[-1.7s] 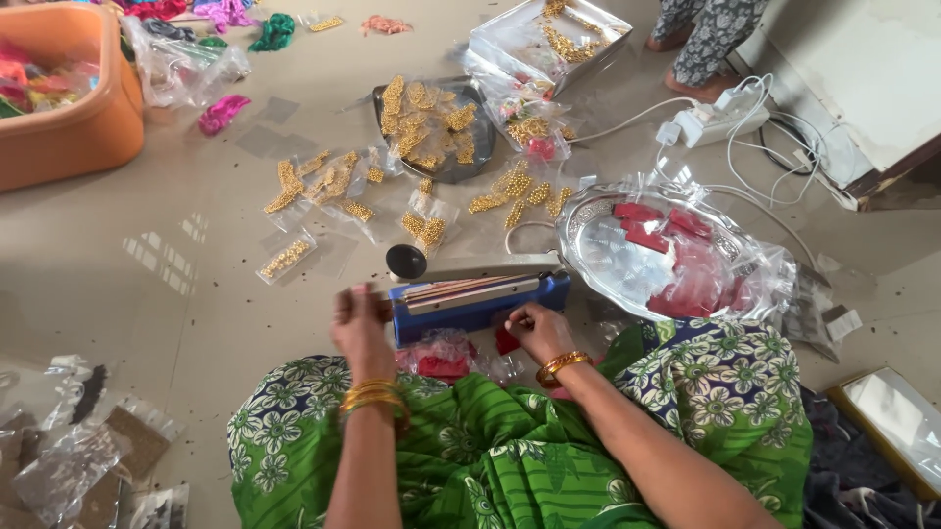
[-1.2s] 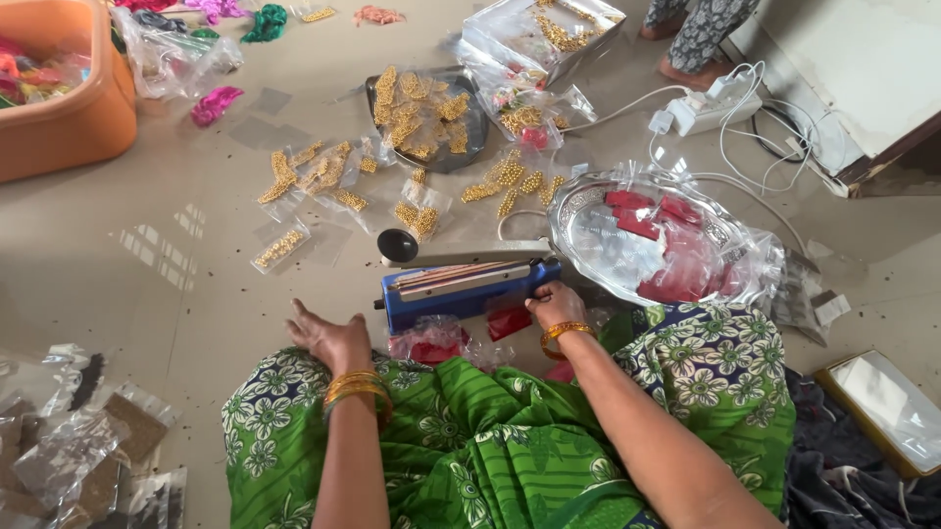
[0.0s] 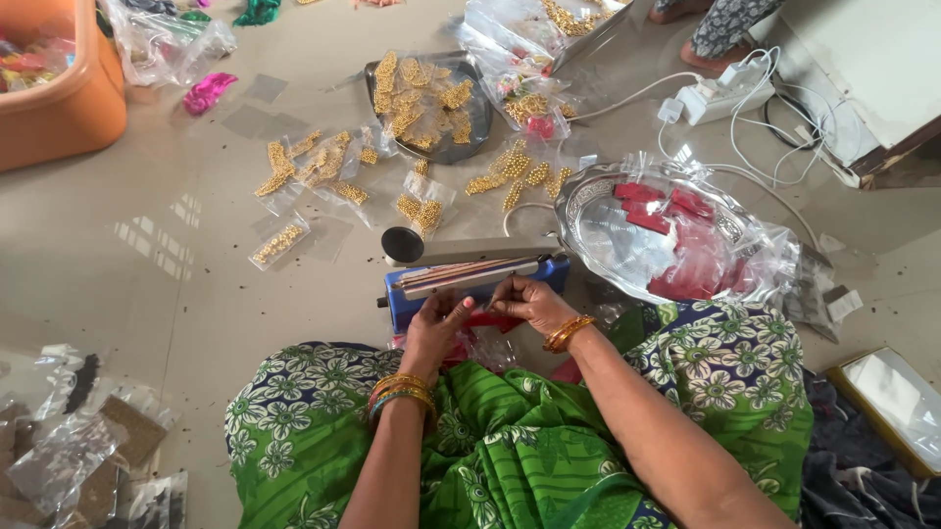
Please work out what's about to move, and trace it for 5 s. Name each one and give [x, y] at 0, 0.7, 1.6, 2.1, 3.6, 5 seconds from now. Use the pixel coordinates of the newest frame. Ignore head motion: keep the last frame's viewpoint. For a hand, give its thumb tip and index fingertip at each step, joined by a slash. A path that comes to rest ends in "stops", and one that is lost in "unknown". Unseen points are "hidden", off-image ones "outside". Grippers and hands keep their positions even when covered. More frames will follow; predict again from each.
small clear packet of red beads: [490, 319] [472, 318] [461, 304] hidden [455, 288] [458, 340]
left hand: [469, 302]/[460, 296] [447, 294]/[454, 297] [456, 308]/[464, 312] [455, 308]/[462, 308] [452, 295]/[462, 296] [428, 319]/[408, 325]
right hand: [497, 306]/[497, 301] [489, 300]/[490, 302] [467, 296]/[475, 270] [380, 249]/[391, 217] [461, 298]/[459, 275] [538, 310]/[546, 303]

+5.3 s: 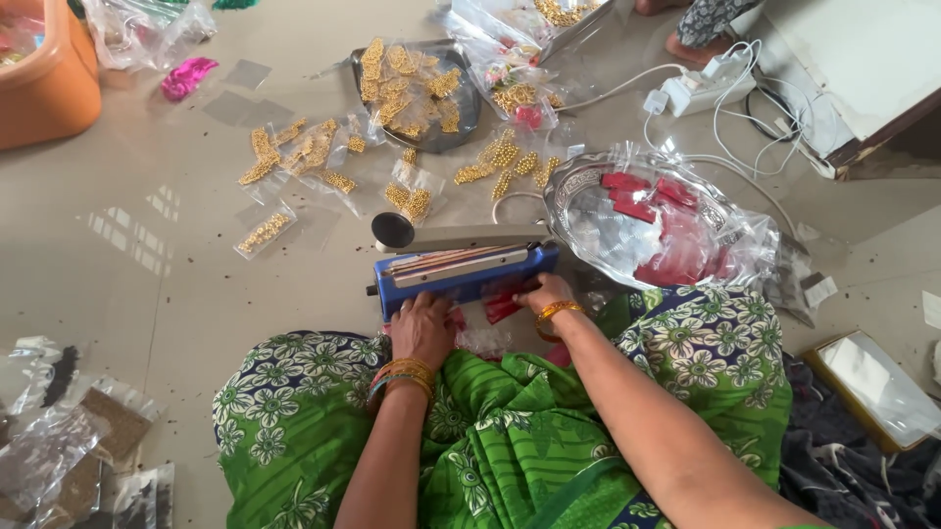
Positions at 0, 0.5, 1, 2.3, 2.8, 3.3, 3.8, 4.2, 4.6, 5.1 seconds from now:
blue heat sealer with black-knobbed lever: [465, 267] [465, 267] [465, 267] [465, 267] [465, 267] [469, 252] [479, 253] [475, 258] [480, 267] [473, 270]
small clear packet of red beads: [501, 303] [495, 306] [476, 289] [473, 306] [470, 290] [474, 282] [478, 274] [471, 280] stops
left hand: [451, 315]/[450, 300] [458, 314]/[451, 303] [469, 300]/[470, 291] [450, 289]/[453, 305] [446, 291]/[452, 299] [443, 285]/[449, 286] [436, 270]/[441, 271] [437, 278]/[440, 274] [436, 295]/[441, 284] [450, 293]/[454, 291]
right hand: [516, 299]/[532, 287] [508, 302]/[513, 296] [497, 279]/[494, 278] [483, 288]/[491, 295] [487, 269]/[490, 277] [359, 236]/[372, 210] [333, 266]/[358, 242] [331, 260]/[350, 231] [411, 284]/[408, 239] [497, 272]/[499, 269]

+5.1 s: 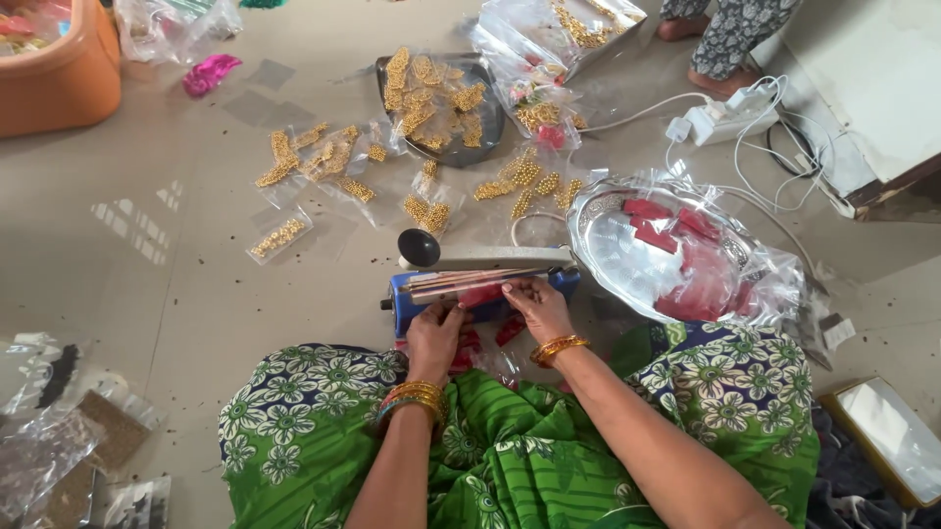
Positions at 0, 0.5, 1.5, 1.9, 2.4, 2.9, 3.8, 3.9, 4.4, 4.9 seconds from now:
small clear packet of red beads: [510, 329] [510, 329] [510, 329] [505, 325] [488, 323] [490, 314] [493, 300] [495, 305] [489, 289] hidden
left hand: [459, 305]/[463, 302] [463, 312]/[469, 312] [474, 311]/[466, 311] [494, 319]/[487, 315] [468, 297]/[464, 296] [466, 298]/[469, 314] [455, 298]/[464, 297] [458, 296]/[464, 297] [470, 291]/[472, 299] [450, 290]/[461, 283]
right hand: [507, 286]/[509, 283] [505, 284]/[510, 292] [537, 291]/[542, 286] [534, 313]/[542, 301] [505, 309]/[505, 306] [497, 296]/[501, 299] [325, 273]/[331, 221] [323, 283]/[325, 233] [322, 264]/[345, 239] [444, 281]/[440, 243]

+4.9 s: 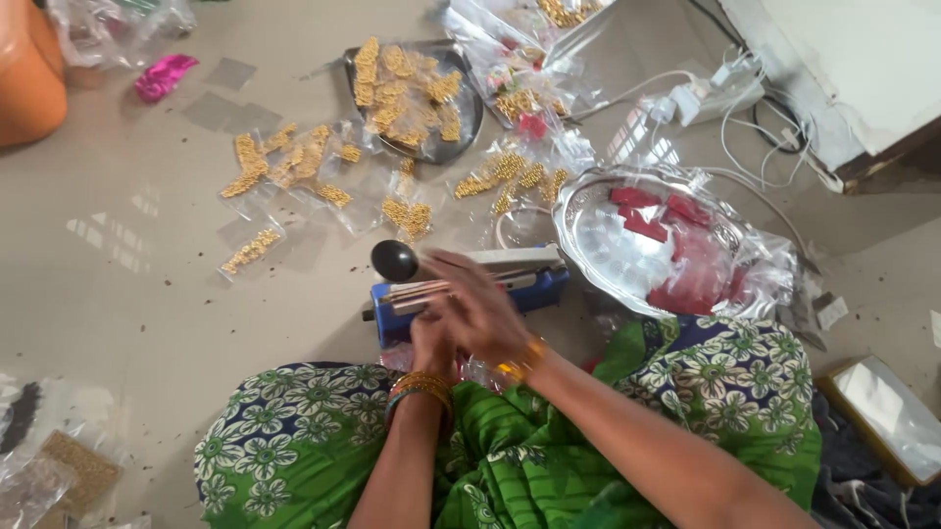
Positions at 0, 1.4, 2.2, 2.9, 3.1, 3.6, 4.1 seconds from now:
blue heat sealer with black-knobbed lever: [482, 276] [462, 288] stops
small clear packet of red beads: hidden [467, 299] [467, 297] [468, 296] [468, 296] [473, 294] [453, 341]
bunch of red bead packets: [638, 212] [638, 212] [626, 221] [617, 222] [617, 222] [609, 225] [568, 261]
left hand: [442, 299]/[453, 290] [406, 289]/[444, 310] [405, 288]/[444, 306] [407, 285]/[445, 304] [407, 284]/[445, 303] [444, 291]/[452, 306] [426, 329]/[403, 326]
right hand: [435, 299]/[427, 259] [619, 170]/[637, 142] [630, 205]/[634, 188] [620, 217]/[638, 202] [619, 214]/[639, 195] [623, 215]/[631, 201] [590, 253]/[586, 231]

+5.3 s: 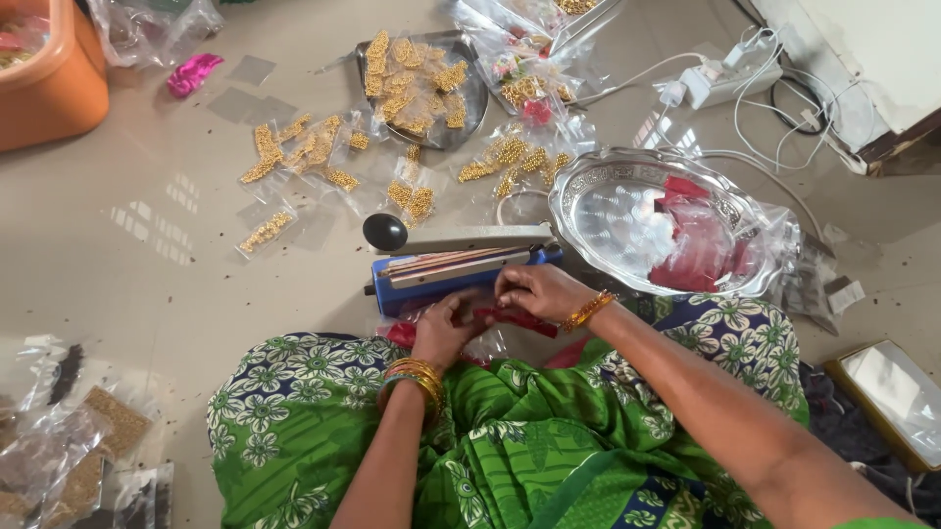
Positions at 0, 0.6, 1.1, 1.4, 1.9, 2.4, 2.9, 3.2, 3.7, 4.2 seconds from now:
blue heat sealer with black-knobbed lever: [463, 269] [463, 269] [463, 269] [463, 269] [485, 262] [481, 261] [470, 269] stops
small clear packet of red beads: [488, 314] [475, 316] [477, 294] [474, 285] [487, 284] [478, 285] [463, 285] [469, 287] [479, 290] hidden
left hand: [490, 323]/[468, 291] [452, 288]/[451, 282] [457, 291]/[461, 298] [453, 283]/[460, 292] [452, 289]/[449, 284] [443, 290]/[437, 279] [448, 284]/[460, 290] [419, 277]/[445, 300] [453, 292]/[459, 293] [469, 306]/[452, 291]
right hand: [505, 298]/[503, 295] [493, 295]/[496, 300] [492, 263]/[495, 267] [492, 245]/[501, 249] [333, 267]/[346, 233] [335, 252]/[364, 243] [477, 300]/[482, 269] [454, 306]/[439, 269] [549, 295]/[570, 279] [535, 308]/[532, 295]

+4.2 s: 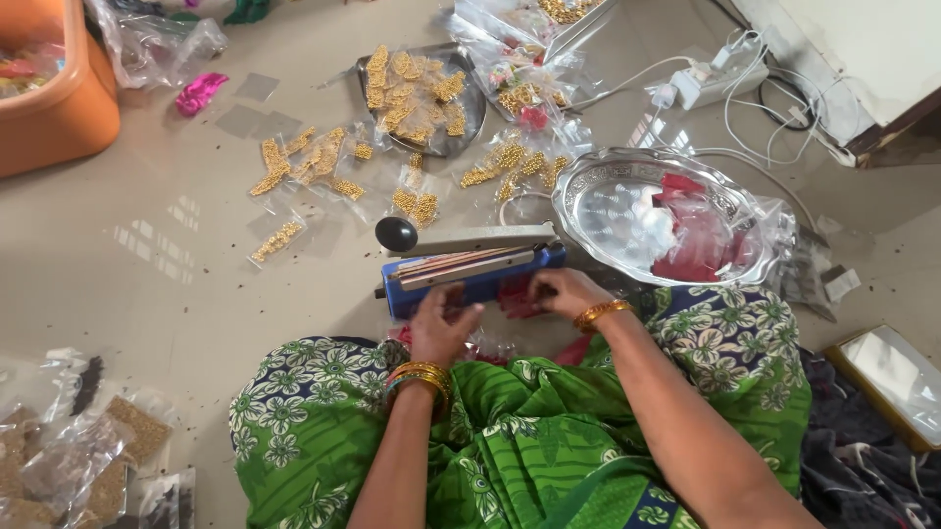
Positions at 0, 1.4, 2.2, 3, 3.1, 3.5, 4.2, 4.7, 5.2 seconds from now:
small clear packet of red beads: [518, 297] [481, 290] [477, 279] [460, 291] [458, 297] [468, 288] [475, 349] hidden hidden
small clear packet of red beads: hidden hidden [542, 305] [542, 305] [542, 305] [537, 307] [529, 310] [491, 314] [488, 309]
left hand: [473, 304]/[456, 291] [459, 285]/[468, 298] [441, 277]/[438, 270] [449, 290]/[463, 298] [440, 286]/[451, 293] [451, 282]/[463, 294] [478, 310]/[463, 297] [475, 299]/[479, 302] [460, 298]/[467, 308]
right hand: [537, 305]/[534, 294] [498, 250]/[505, 251] [345, 265]/[373, 259] [473, 298]/[473, 281] [463, 305]/[469, 274] [492, 284]/[497, 283] [543, 304]/[545, 297] [499, 303]/[498, 300] [493, 286]/[496, 290]

